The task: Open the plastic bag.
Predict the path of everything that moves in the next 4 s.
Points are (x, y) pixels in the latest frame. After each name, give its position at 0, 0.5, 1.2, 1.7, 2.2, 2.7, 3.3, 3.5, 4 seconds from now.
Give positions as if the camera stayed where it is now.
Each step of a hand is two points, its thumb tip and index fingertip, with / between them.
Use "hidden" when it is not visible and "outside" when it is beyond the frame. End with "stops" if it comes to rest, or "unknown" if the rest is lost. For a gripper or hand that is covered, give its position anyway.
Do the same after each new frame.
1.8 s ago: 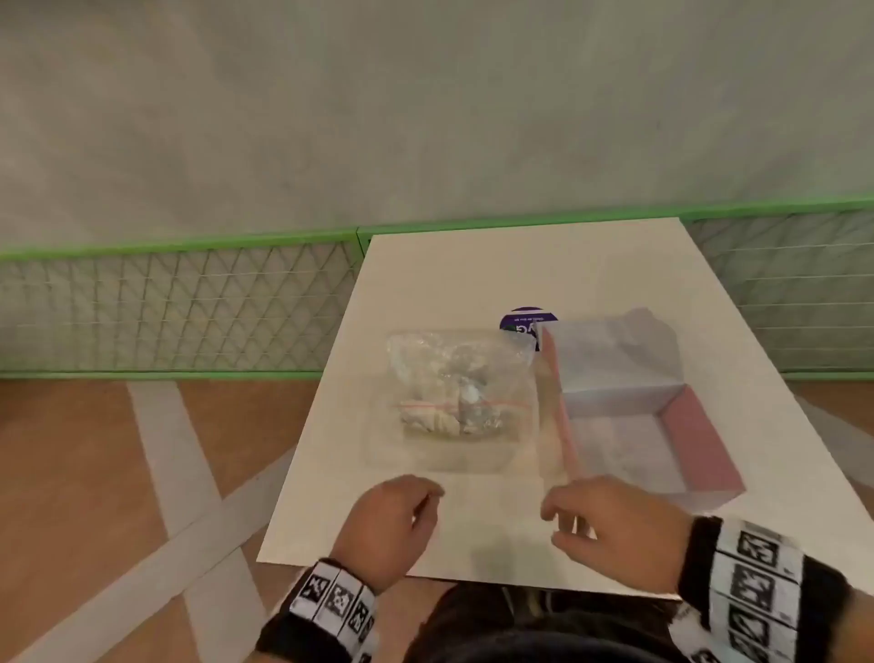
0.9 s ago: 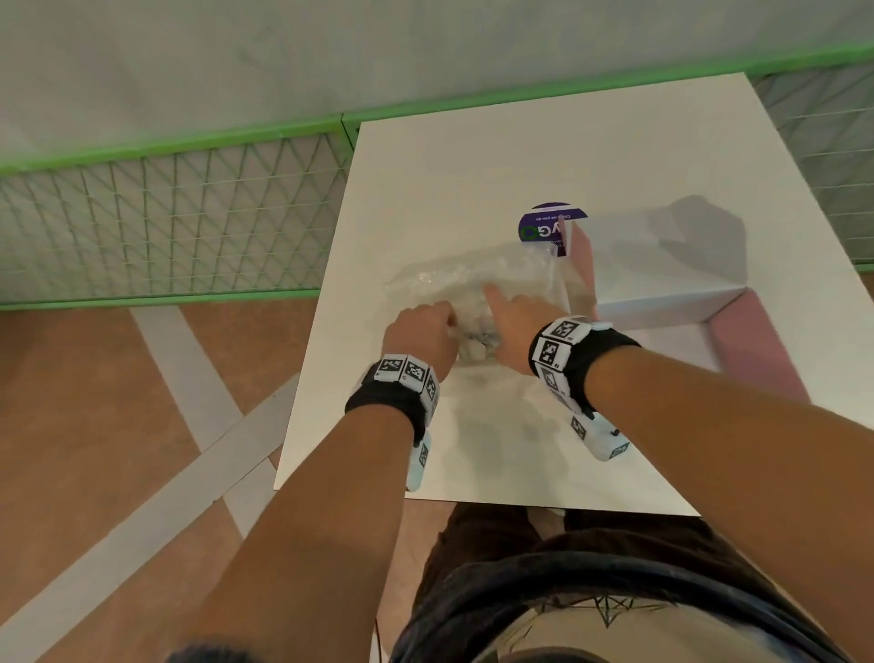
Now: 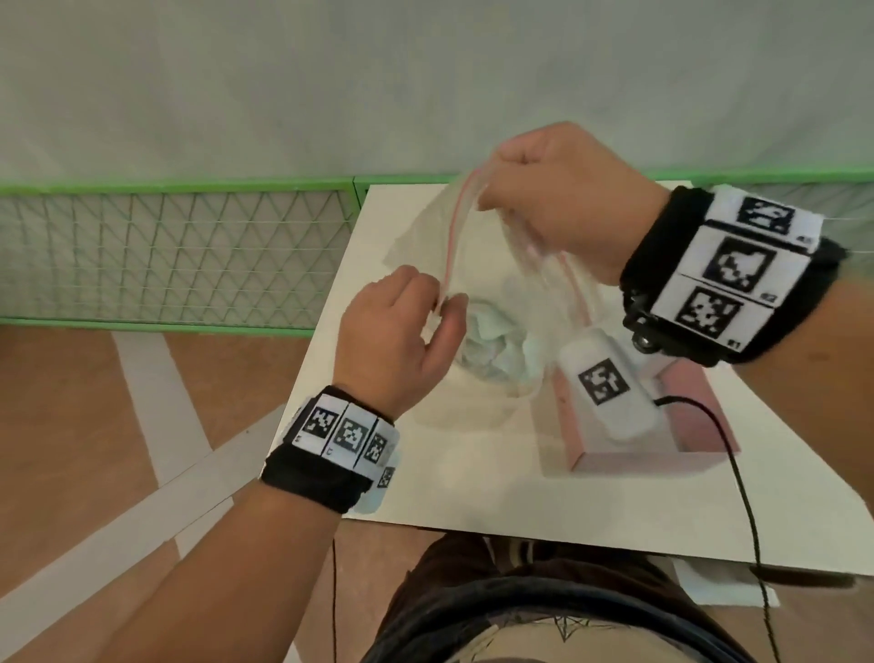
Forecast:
clear zip plastic bag: (494, 294) (498, 436) (500, 428) stops
left hand: (455, 290)/(427, 321) (458, 346)/(420, 391) (507, 343)/(499, 363) (507, 337)/(496, 360) (521, 355)/(507, 360) (500, 344)/(500, 363) (503, 350)/(508, 372) (517, 363)/(506, 365) (516, 365)/(516, 367)
right hand: (475, 194)/(487, 206) (509, 364)/(515, 354) (517, 349)/(505, 366) (512, 355)/(514, 366) (518, 361)/(515, 366) (522, 346)/(521, 359) (524, 364)/(520, 373) (524, 358)/(517, 373) (525, 345)/(529, 352)

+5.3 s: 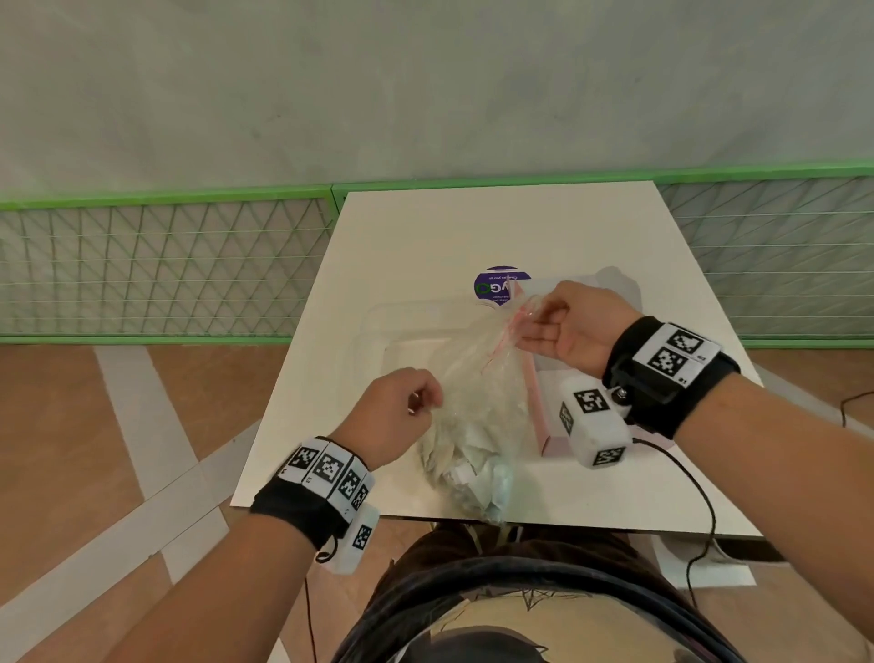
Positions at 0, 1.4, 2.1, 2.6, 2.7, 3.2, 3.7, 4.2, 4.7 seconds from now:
clear zip plastic bag: (472, 417) (492, 416) (468, 418) (469, 413) (460, 408) (482, 407) (471, 408) (488, 415) (479, 415)
left hand: (420, 415)/(440, 409) (464, 382)/(441, 411) (444, 399)/(413, 395) (410, 368)/(418, 358) (420, 354)/(430, 354) (446, 384)/(430, 403) (419, 375)/(413, 364) (438, 412)/(418, 420) (442, 379)/(440, 373)
right hand: (546, 311)/(537, 308) (524, 341)/(518, 348) (526, 364)/(522, 355) (501, 388)/(518, 388) (513, 382)/(525, 391) (532, 355)/(523, 367) (521, 401)/(531, 402) (537, 386)/(522, 376) (515, 400)/(523, 403)

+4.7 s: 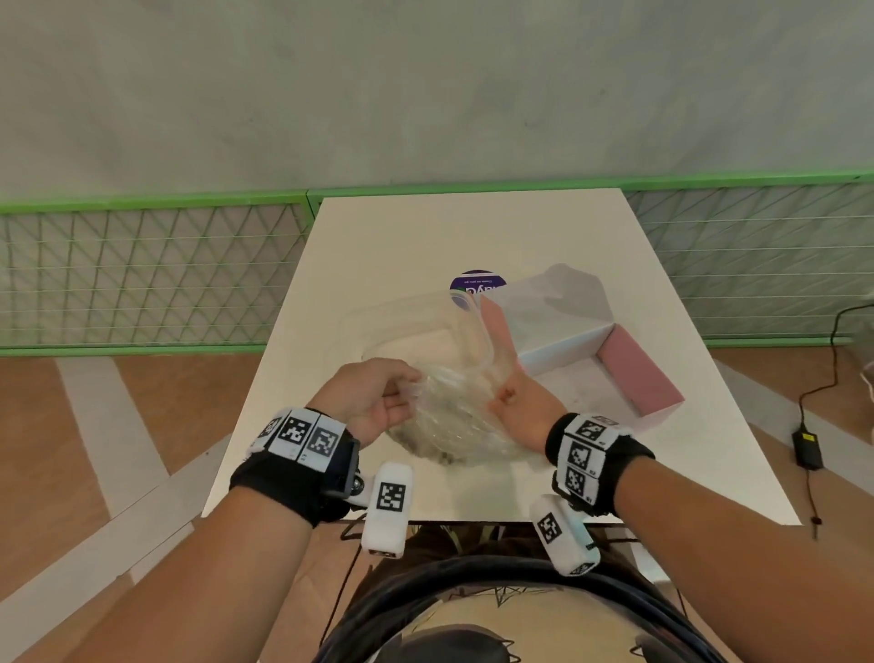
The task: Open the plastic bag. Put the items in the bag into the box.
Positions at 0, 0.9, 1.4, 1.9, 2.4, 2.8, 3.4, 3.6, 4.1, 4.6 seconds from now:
clear zip plastic bag: (453, 416) (454, 428) (449, 439) (449, 448) (454, 449) (467, 437) (465, 442) (468, 437) (448, 444) (452, 450)
white tea bag: hidden hidden hidden hidden hidden (505, 374) (576, 418) (564, 424) stops
left hand: (417, 380)/(414, 375) (416, 451)/(420, 386) (427, 467)/(428, 387) (426, 474)/(427, 390) (432, 470)/(433, 389) (433, 465)/(431, 388) stops
right hand: (489, 401)/(497, 403) (514, 415)/(497, 403) (459, 428)/(453, 423) (466, 435)/(451, 429) (467, 420)/(447, 409) (516, 372)/(511, 364) (577, 416)/(580, 409) (554, 393)/(549, 372) (442, 424)/(434, 407) (450, 399)/(449, 410)

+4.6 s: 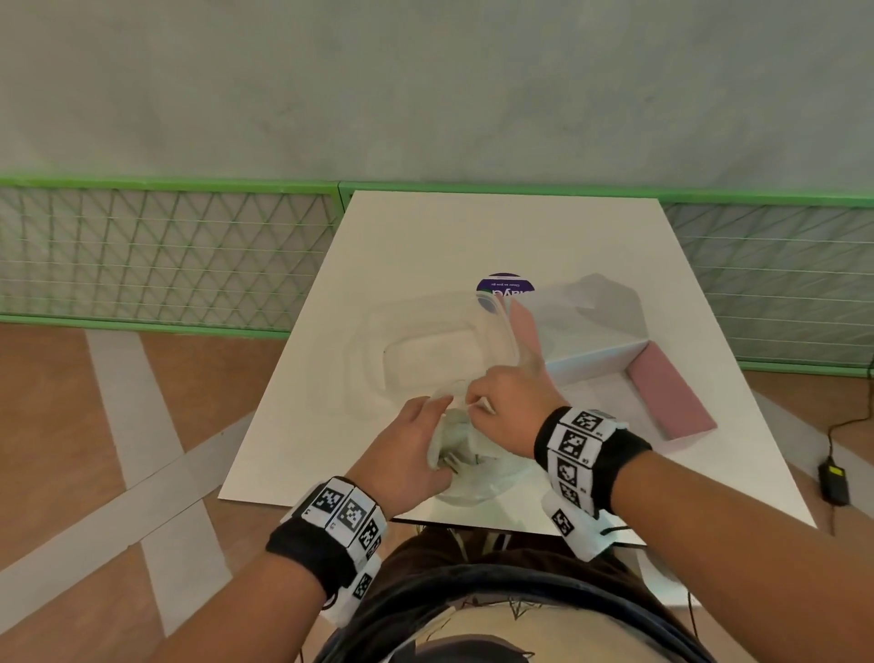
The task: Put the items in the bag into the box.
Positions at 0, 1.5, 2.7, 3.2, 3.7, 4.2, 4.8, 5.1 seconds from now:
clear zip plastic bag: (472, 454) (489, 444) (486, 443) (495, 454) (499, 454) (499, 448) (496, 451) (484, 450)
white tea bag: hidden (539, 415) (601, 421) (601, 421) (601, 421) (601, 421) hidden hidden
white tea bag: hidden hidden hidden (493, 429) (502, 407) (614, 368) (607, 419) (607, 419)
left hand: (451, 469)/(449, 393) (455, 466)/(457, 392) (466, 482)/(461, 396) stops
right hand: (475, 403)/(472, 413) (551, 413)/(549, 414) (472, 458)/(470, 458) (500, 415)/(490, 416) (507, 389)/(500, 387) (622, 352)/(617, 350) (587, 387)/(594, 375) (482, 457)/(489, 452)

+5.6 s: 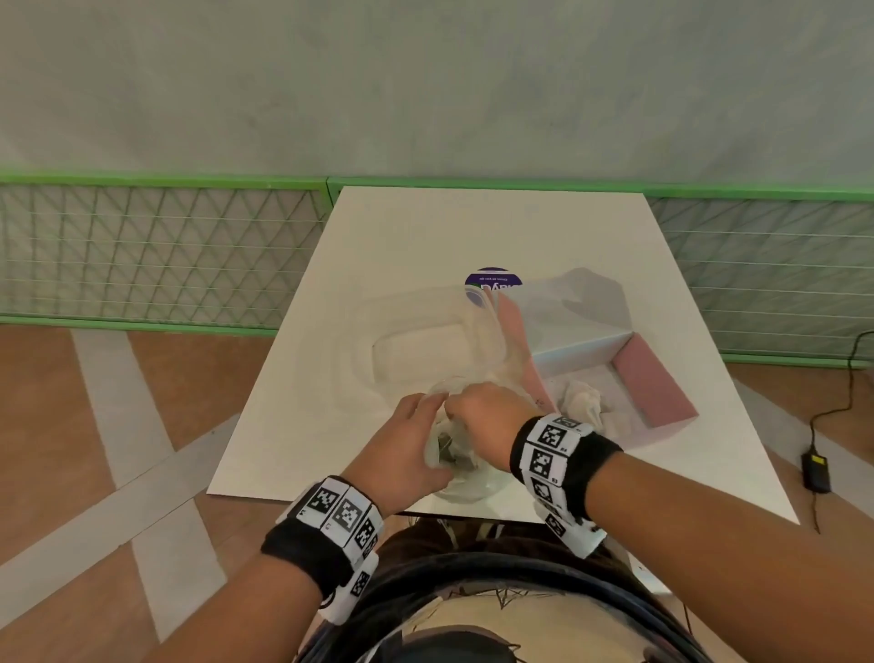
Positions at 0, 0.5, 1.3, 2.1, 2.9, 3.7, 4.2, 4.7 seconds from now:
clear zip plastic bag: (467, 451) (483, 444) (485, 437) (476, 439) (489, 450) (496, 442) (495, 439) (492, 451)
white tea bag: hidden (477, 395) (609, 408) (610, 416) hidden hidden hidden hidden
white tea bag: hidden hidden hidden hidden (478, 411) (560, 323) (623, 350) hidden
right hand: (470, 423)/(453, 417) (488, 383)/(467, 374) (608, 387)/(603, 377) (473, 445)/(464, 425) (490, 386)/(468, 383) (569, 284)/(549, 270) (626, 315)/(603, 314) (502, 412)/(488, 415)

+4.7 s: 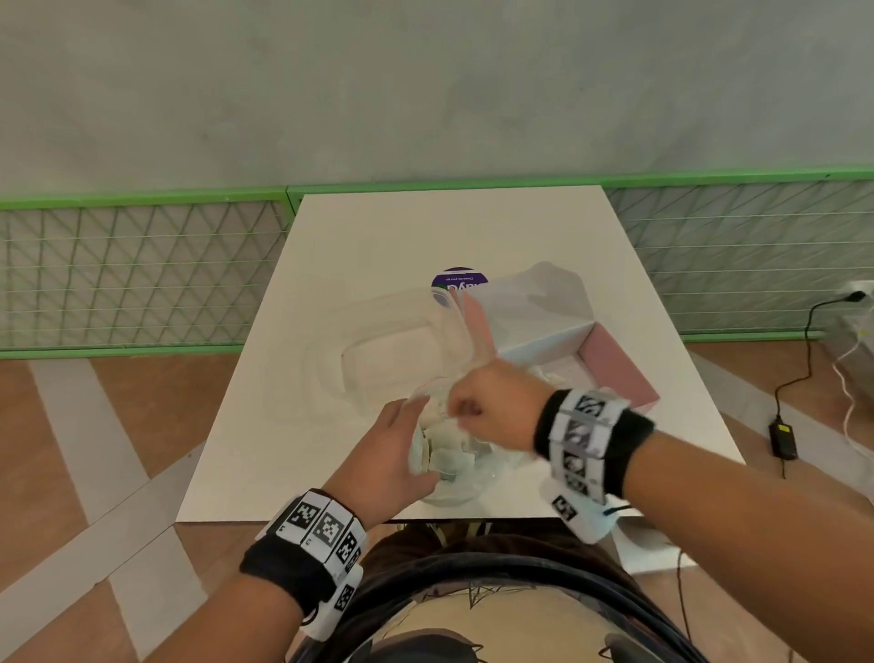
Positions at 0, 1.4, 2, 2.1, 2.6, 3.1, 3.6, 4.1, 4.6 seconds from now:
clear zip plastic bag: (462, 451) (461, 447) (467, 438) (467, 436) (465, 436) (452, 433) (452, 435) (459, 432) (445, 445)
white tea bag: hidden (462, 408) (586, 285) (592, 301) (564, 360) stops
left hand: (439, 472)/(428, 391) (439, 471)/(425, 393) (442, 469)/(430, 391) (441, 468)/(429, 390) (439, 468)/(427, 389) (431, 475)/(419, 393) (426, 477)/(412, 395) (427, 486)/(421, 402) (432, 469)/(422, 396)
right hand: (467, 412)/(455, 416) (472, 390)/(469, 398) (598, 269)/(593, 276) (603, 285)/(597, 292) (569, 353)/(571, 345) (440, 456)/(433, 446) (434, 450)/(423, 445) (418, 457)/(423, 457) (466, 418)/(447, 399)

